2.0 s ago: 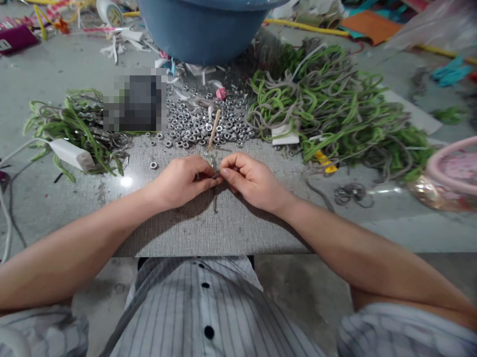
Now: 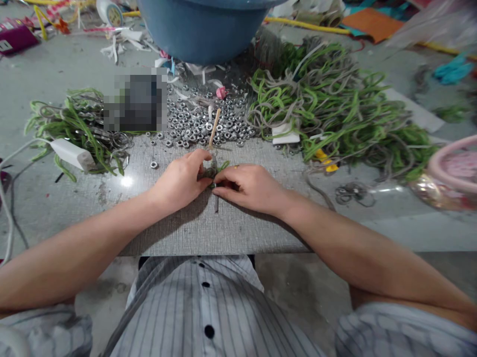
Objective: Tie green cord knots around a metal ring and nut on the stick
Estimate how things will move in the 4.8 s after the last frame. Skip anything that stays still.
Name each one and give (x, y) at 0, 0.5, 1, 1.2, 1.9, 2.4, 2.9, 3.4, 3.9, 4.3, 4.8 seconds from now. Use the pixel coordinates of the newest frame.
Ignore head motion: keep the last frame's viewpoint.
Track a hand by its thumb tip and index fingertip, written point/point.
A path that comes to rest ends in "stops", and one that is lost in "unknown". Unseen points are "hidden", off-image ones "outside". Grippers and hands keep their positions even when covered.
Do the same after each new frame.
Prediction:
left hand: (202, 178)/(210, 168) (206, 180)/(210, 186) (205, 185)/(207, 186) (204, 183)/(209, 187) (207, 184)/(209, 184) (209, 189)/(210, 181) (215, 191)/(211, 162) (218, 197)/(209, 160) (214, 198)/(200, 156) (212, 199)/(197, 156) (206, 177)/(206, 170)
right hand: (213, 190)/(213, 186) (213, 189)/(214, 186) (216, 188)/(217, 185) (217, 186)/(217, 184) (214, 207)/(213, 204) (216, 195)/(215, 196) (220, 187)/(214, 169) (217, 189)/(223, 161) (218, 189)/(238, 155) (231, 177)/(248, 153) (225, 188)/(217, 187)

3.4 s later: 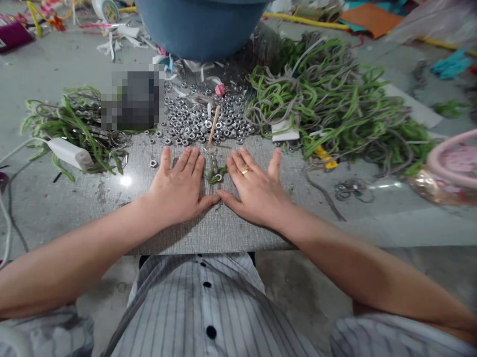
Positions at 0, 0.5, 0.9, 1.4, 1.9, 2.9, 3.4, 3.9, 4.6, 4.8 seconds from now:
left hand: (218, 195)/(209, 158) (214, 196)/(199, 154) (212, 197)/(196, 154) (206, 175)/(206, 169) (210, 193)/(210, 189) (212, 199)/(208, 195) (214, 179)/(213, 154) (211, 186)/(209, 156) (214, 189)/(201, 155) (214, 189)/(199, 157)
right hand: (217, 187)/(223, 159) (218, 187)/(237, 153) (231, 175)/(248, 150) (226, 186)/(217, 185) (224, 205)/(219, 202) (218, 187)/(207, 161) (216, 188)/(213, 157) (215, 187)/(217, 156) (215, 187)/(228, 153) (216, 188)/(227, 154)

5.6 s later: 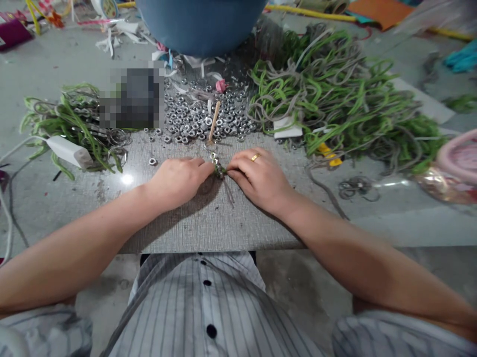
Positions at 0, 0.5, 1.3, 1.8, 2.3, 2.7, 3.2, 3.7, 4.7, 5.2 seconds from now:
left hand: (198, 174)/(201, 175) (187, 182)/(204, 176) (209, 176)/(203, 171) (208, 180)/(202, 175) (206, 178)/(201, 176) (201, 188)/(198, 188) (198, 178)/(198, 176) (203, 181)/(202, 176) (204, 189)/(199, 187) (194, 182)/(203, 176)
right hand: (228, 169)/(226, 174) (233, 170)/(232, 178) (224, 175)/(220, 175) (227, 173)/(223, 177) (226, 180)/(227, 182) (227, 187)/(227, 187) (223, 179)/(219, 177) (224, 180)/(218, 176) (226, 187)/(228, 188) (226, 179)/(216, 176)

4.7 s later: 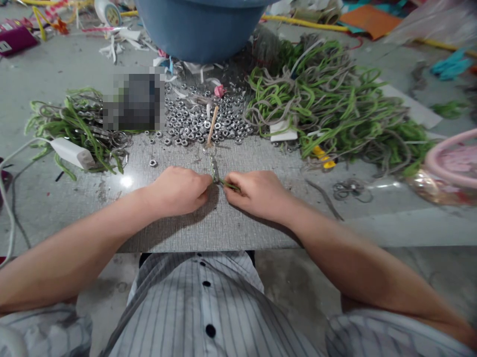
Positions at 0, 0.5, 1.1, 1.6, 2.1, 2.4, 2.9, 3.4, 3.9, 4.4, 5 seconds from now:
knotted green and gray cord piece with metal ring and nuts: (216, 177) (215, 173) (217, 177) (218, 169) (169, 129) (105, 96) (87, 99) hidden hidden hidden hidden
left hand: (203, 190)/(199, 189) (193, 183)/(202, 177) (210, 185)/(205, 188) (225, 177)/(216, 195) (168, 105)/(175, 121) (92, 63)/(116, 76) (84, 79)/(91, 83) (123, 98)/(113, 39) (174, 136)/(188, 109) (177, 143)/(194, 125) (181, 145)/(193, 136)
right hand: (225, 188)/(227, 190) (225, 180)/(215, 177) (224, 182)/(216, 182) (220, 188)/(218, 196) (223, 188)/(207, 163) (222, 190)/(208, 178) (221, 190)/(210, 185) (222, 188)/(212, 184) (244, 151)/(235, 148) (261, 123)/(256, 126) (266, 117)/(264, 109)

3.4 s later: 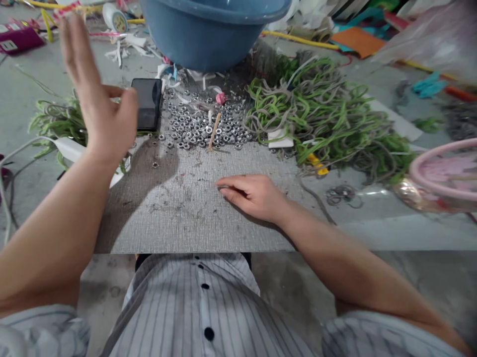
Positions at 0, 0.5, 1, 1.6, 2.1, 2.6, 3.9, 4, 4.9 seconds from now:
green cord: hidden hidden hidden hidden hidden (236, 141) (214, 149) stops
gray cord: hidden hidden hidden hidden hidden hidden (253, 140) (256, 138) (226, 158)
left hand: (130, 101)/(125, 46) (179, 139)/(192, 114) (181, 146)/(197, 129) (184, 148)/(196, 140) (184, 148)/(196, 143) (200, 179)/(227, 155) (180, 154)/(171, 163) (175, 153)/(173, 158) (200, 152)/(193, 164)
right hand: (223, 190)/(212, 187) (244, 156)/(236, 153) (260, 130)/(255, 132) (265, 125)/(263, 117) (266, 122)/(264, 112) (212, 181)/(202, 180) (259, 131)/(250, 127) (267, 124)/(258, 115) (226, 160)/(215, 159)

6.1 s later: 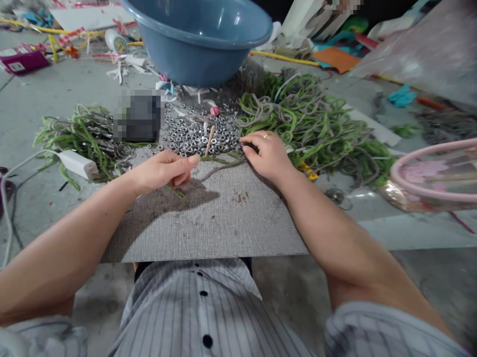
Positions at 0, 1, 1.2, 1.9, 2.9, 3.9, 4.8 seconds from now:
small metal ring clasp: hidden hidden hidden hidden (258, 155) (260, 169) (217, 188)
left hand: (203, 160)/(173, 182) (198, 194)/(184, 198) (198, 194)/(185, 198) (198, 194)/(185, 197) (197, 193)/(185, 197) (198, 194)/(187, 197) (216, 180)/(213, 187)
right hand: (244, 147)/(234, 144) (266, 136)/(257, 137) (246, 151)/(252, 157) (249, 145)/(240, 141) (258, 146)/(257, 150) (257, 150)/(261, 152) (219, 199)/(213, 200)

